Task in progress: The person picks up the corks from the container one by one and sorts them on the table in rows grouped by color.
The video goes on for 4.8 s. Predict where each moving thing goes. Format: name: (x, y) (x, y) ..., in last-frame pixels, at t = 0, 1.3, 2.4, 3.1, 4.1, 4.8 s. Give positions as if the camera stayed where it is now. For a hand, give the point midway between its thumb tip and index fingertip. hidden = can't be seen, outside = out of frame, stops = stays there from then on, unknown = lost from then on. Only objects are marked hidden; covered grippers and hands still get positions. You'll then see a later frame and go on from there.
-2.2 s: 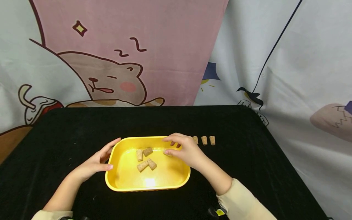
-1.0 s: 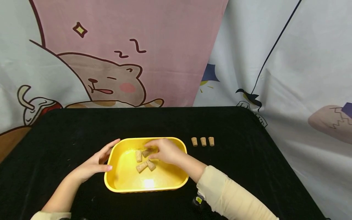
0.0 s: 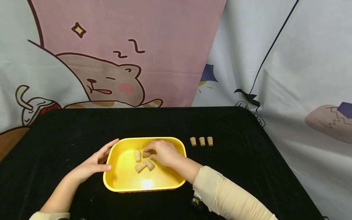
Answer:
dark brown cork: (147, 154) (149, 146) (179, 132) (205, 127) (220, 134) (219, 140)
right hand: (150, 154) (154, 147) (184, 133) (210, 128) (225, 136) (225, 140)

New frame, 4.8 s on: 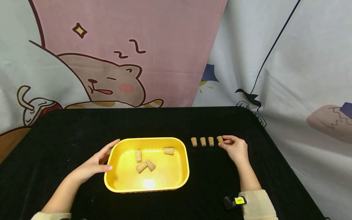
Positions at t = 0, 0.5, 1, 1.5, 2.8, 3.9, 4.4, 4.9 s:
right hand: (226, 140) (225, 142) (225, 142) (225, 136) (168, 150) (143, 166) stops

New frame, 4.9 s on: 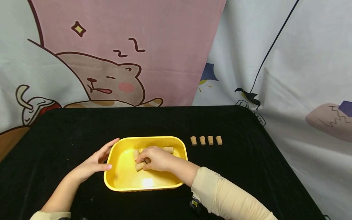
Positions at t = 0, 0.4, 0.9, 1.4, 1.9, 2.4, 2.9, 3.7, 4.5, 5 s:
light tan cork: (140, 166) (141, 160) (143, 156) (153, 151) (165, 150) (181, 145) (196, 144) (198, 151) stops
right hand: (143, 166) (143, 162) (146, 157) (155, 152) (168, 151) (185, 146) (200, 145) (201, 152) stops

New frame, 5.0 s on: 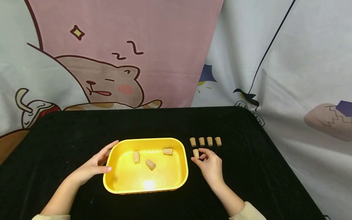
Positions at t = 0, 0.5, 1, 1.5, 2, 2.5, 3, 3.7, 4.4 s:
right hand: (199, 154) (199, 149) (182, 148) (156, 155) (144, 157) (141, 157) (137, 157) stops

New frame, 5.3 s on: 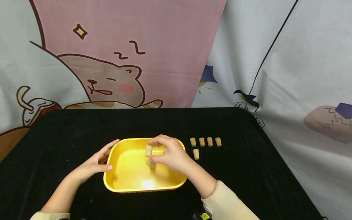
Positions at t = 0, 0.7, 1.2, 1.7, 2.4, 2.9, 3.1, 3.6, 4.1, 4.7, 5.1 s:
light tan cork: (149, 150) (176, 150) (192, 145) (204, 145) (206, 153) stops
right hand: (151, 152) (179, 151) (197, 146) (209, 146) (211, 153) (211, 154) (211, 154) (211, 148) (196, 145) (168, 151) (155, 155)

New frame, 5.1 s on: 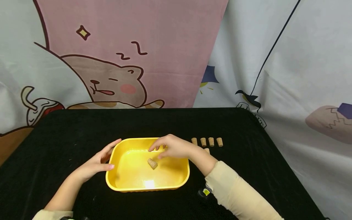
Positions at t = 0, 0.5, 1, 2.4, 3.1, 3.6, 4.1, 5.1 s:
light tan cork: (152, 163) (152, 163) (151, 164) (149, 162) (159, 149) (182, 143) (204, 140) (217, 150)
right hand: (157, 155) (153, 160) (152, 164) (153, 161) (164, 150) (187, 146) (209, 143) (222, 153)

